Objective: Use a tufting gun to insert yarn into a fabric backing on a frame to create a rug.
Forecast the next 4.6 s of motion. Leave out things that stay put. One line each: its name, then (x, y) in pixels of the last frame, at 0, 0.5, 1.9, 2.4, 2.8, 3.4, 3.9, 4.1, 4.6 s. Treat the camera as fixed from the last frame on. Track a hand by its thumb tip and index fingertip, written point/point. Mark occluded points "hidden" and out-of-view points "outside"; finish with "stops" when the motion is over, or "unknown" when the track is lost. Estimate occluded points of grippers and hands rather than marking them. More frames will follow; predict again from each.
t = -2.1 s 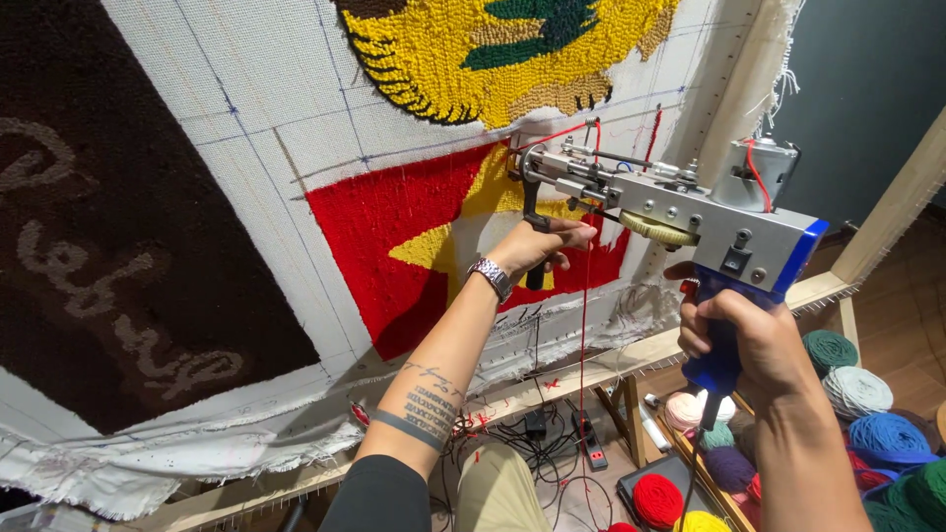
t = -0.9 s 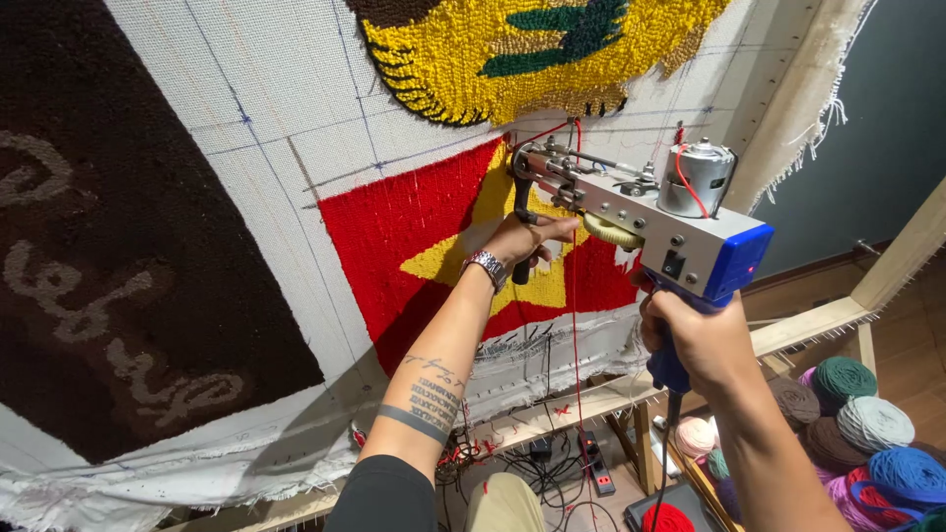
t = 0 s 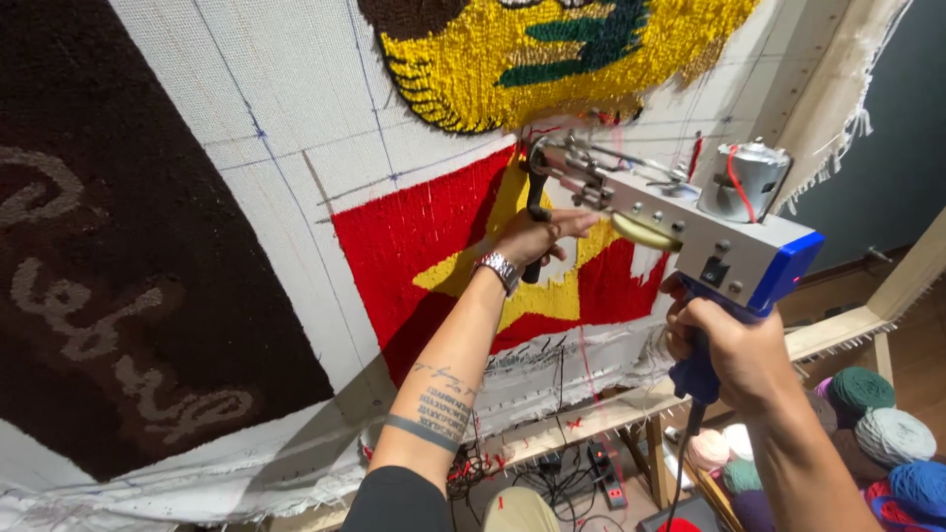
silver and blue tufting gun: (687, 236) (722, 242) (798, 383) (788, 378) (799, 381) (795, 380) (794, 361) (793, 336) (778, 304)
left hand: (588, 223)/(588, 222) (589, 250)/(614, 227) (541, 187)/(547, 143) (539, 178)/(539, 138) (544, 165)/(535, 160) (532, 193)/(525, 195) (525, 195)/(525, 197) (538, 183)/(538, 163) (532, 166)/(527, 143)
right hand: (685, 312)/(674, 296) (733, 337)/(710, 305) (807, 482)/(795, 495) (798, 483)/(776, 451) (807, 478)/(791, 449) (799, 474)/(783, 490) (802, 465)/(791, 427) (792, 437)/(784, 449) (775, 402)/(766, 415)

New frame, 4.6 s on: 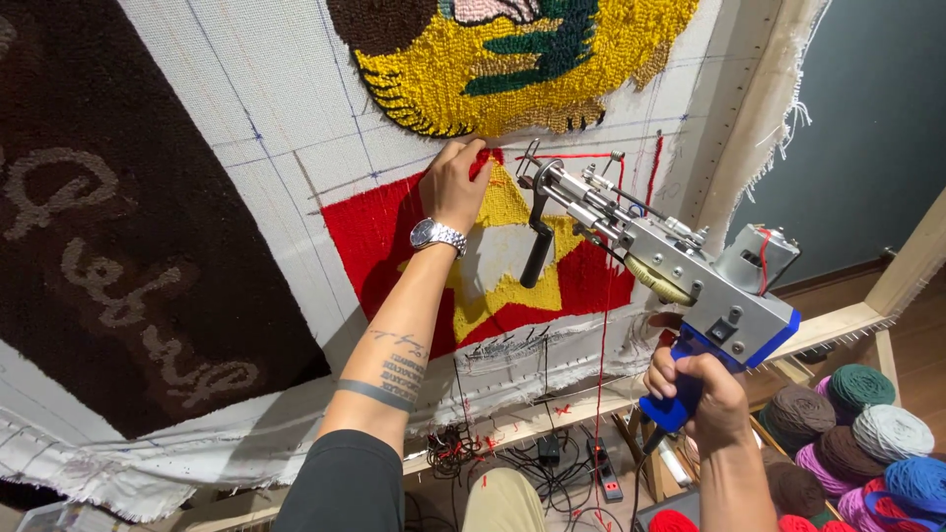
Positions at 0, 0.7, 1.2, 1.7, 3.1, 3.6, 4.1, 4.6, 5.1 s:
silver and blue tufting gun: (687, 276) (691, 284) (692, 291) (708, 301) (662, 342) (662, 366) (634, 346) (610, 298) (601, 286)
left hand: (488, 161)/(483, 141) (483, 157)/(481, 152) (501, 197)/(483, 169) (498, 219)/(479, 234) (562, 329)/(561, 336) (564, 355)/(561, 358) (539, 324)/(538, 321) (524, 284)/(517, 283) (520, 277)/(512, 275)
right hand: (682, 362)/(675, 373) (687, 370)/(677, 381) (687, 378)/(679, 386) (705, 391)/(690, 364) (682, 428)/(668, 373) (684, 451)/(671, 404) (649, 434)/(645, 403) (618, 380)/(600, 341) (607, 372)/(591, 333)

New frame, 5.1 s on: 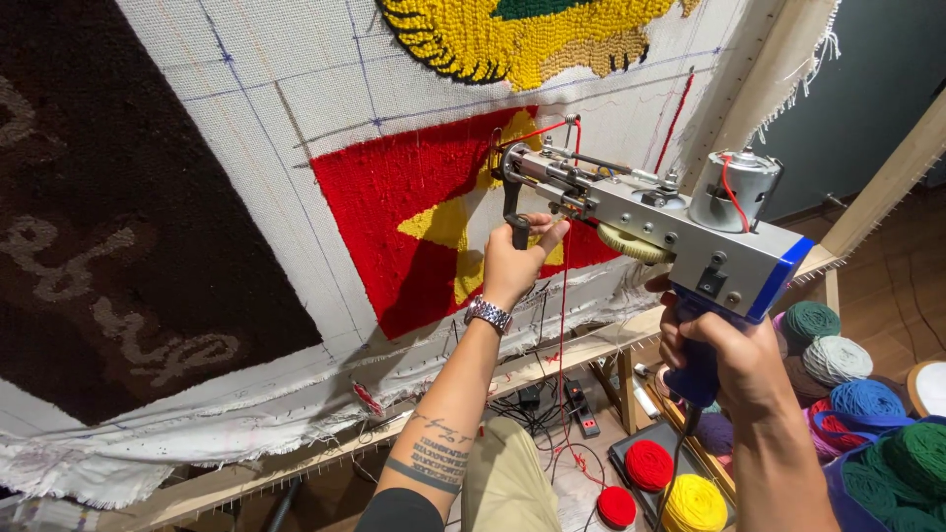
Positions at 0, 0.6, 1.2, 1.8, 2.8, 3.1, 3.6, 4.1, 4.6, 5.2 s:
silver and blue tufting gun: (668, 236) (651, 218) (592, 209) (596, 202) (756, 234) (759, 240) (690, 254) (659, 230) (671, 245) (700, 272)
left hand: (563, 228)/(548, 226) (556, 217)/(544, 219) (535, 195)/(522, 190) (531, 190)/(516, 189) (617, 233)/(614, 239) (621, 241)/(622, 235) (580, 254)/(583, 258) (553, 248)/(550, 251) (559, 263)/(552, 267) (572, 285)/(569, 292)
right hand: (689, 332)/(663, 289) (674, 309)/(652, 275) (593, 276)/(598, 288) (589, 266)/(592, 288) (778, 337)/(756, 287) (786, 345)/(768, 305) (721, 346)/(690, 304) (685, 320)/(657, 284) (701, 332)/(677, 303) (731, 362)/(708, 338)

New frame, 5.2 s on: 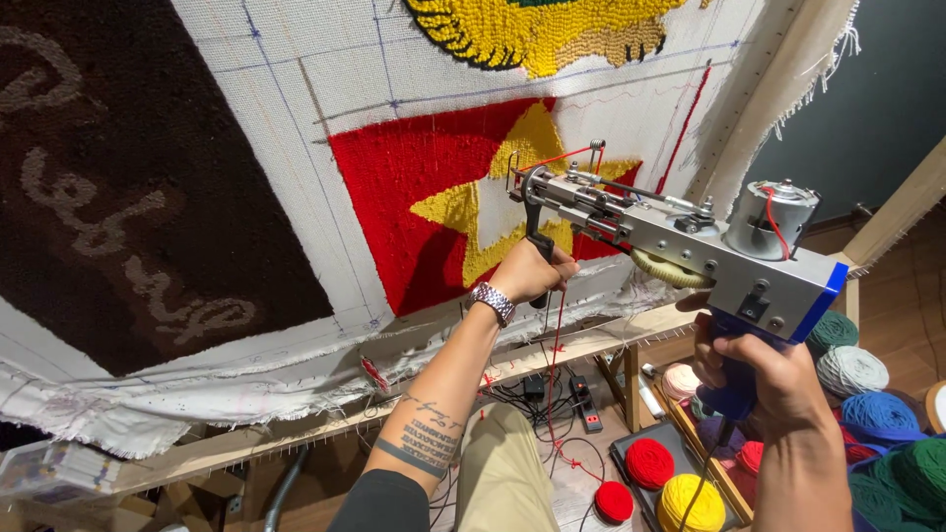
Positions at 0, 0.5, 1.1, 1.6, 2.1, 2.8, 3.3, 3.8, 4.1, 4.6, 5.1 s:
silver and blue tufting gun: (701, 262) (674, 292) (588, 277) (582, 357) (590, 348) (666, 381) (696, 321) (704, 242) (672, 225) (658, 218) (620, 206)
red yarn strand: (557, 340) (557, 340) (559, 355) (552, 342) (533, 304) stops
left hand: (575, 271)/(571, 278) (581, 295)/(590, 286) (498, 305)/(499, 299) (506, 345)/(500, 365) (514, 347)/(509, 363) (550, 368)/(551, 363) (562, 319)/(557, 335) (536, 224)/(541, 259) (525, 214)/(527, 248) (516, 206)/(517, 242) (500, 194)/(503, 226)
right hand: (724, 350)/(704, 326) (751, 391)/(705, 340) (689, 477)/(702, 487) unknown

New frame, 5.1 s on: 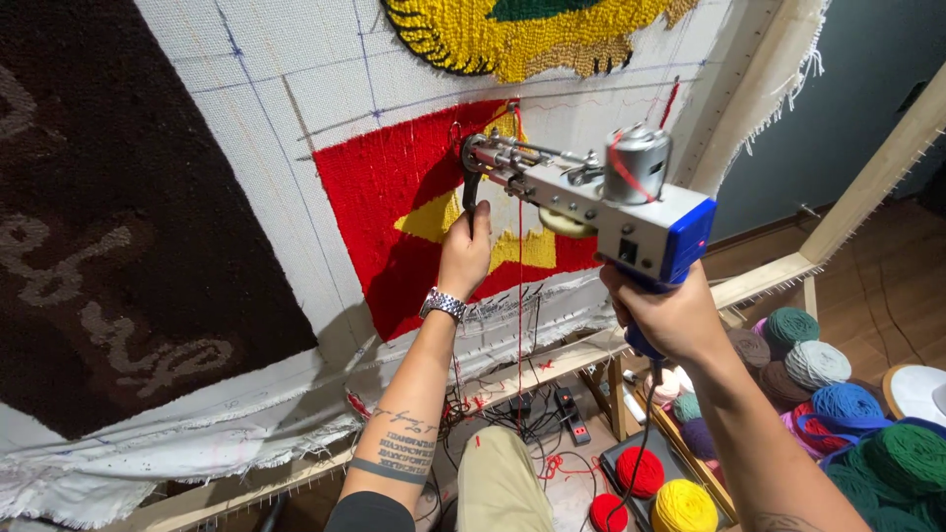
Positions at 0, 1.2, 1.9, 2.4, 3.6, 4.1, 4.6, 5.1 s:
silver and blue tufting gun: (597, 213) (637, 225) (590, 219) (570, 217) (566, 206) (571, 206) (570, 204) (576, 193)
left hand: (484, 207)/(487, 237) (504, 217)/(503, 248) (474, 202)/(483, 229) (460, 195)/(458, 227) (452, 181)/(452, 213) (454, 176)/(450, 211) stops
right hand: (608, 274)/(621, 294) (648, 287)/(646, 288) (600, 279)/(609, 290) (565, 284)/(576, 282) (567, 269)/(572, 284) (570, 259)/(581, 289) (569, 261)/(572, 278) (572, 256)/(580, 278)

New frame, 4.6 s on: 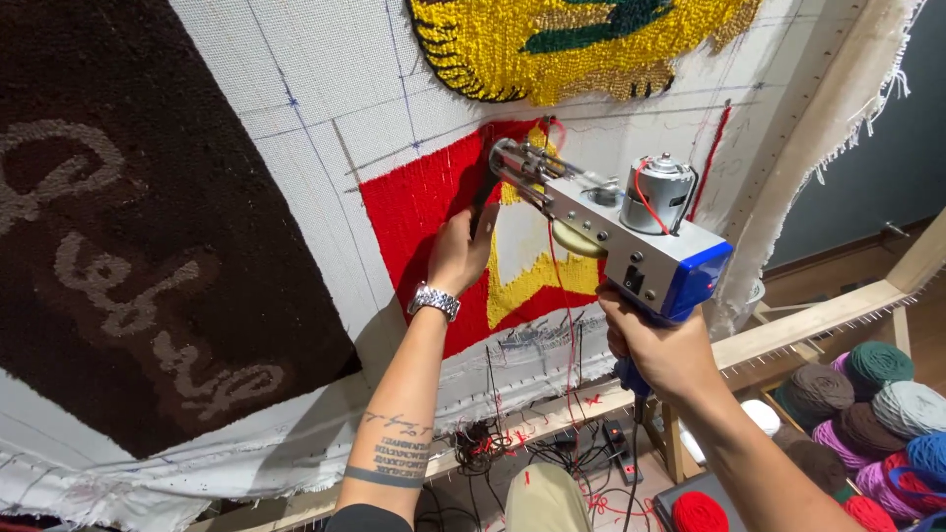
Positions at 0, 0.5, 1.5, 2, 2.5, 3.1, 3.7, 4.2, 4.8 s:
silver and blue tufting gun: (610, 236) (616, 226) (653, 221) (785, 255) (768, 268) (666, 292) (638, 293) (582, 286) (565, 283)
left hand: (494, 207)/(486, 242) (494, 203)/(485, 237) (525, 208)/(519, 234) (628, 262)/(636, 270) (622, 284)/(619, 288) (554, 288)/(564, 290) (539, 294)/(550, 296) (514, 274)/(510, 273) (485, 274)/(477, 281)
right hand: (609, 297)/(613, 315) (612, 292)/(620, 315) (654, 296)/(664, 308) (801, 342)/(776, 314) (785, 354)/(781, 347) (684, 372)/(660, 337) (654, 371)/(636, 338) (595, 353)/(604, 363) (546, 346)/(558, 367)

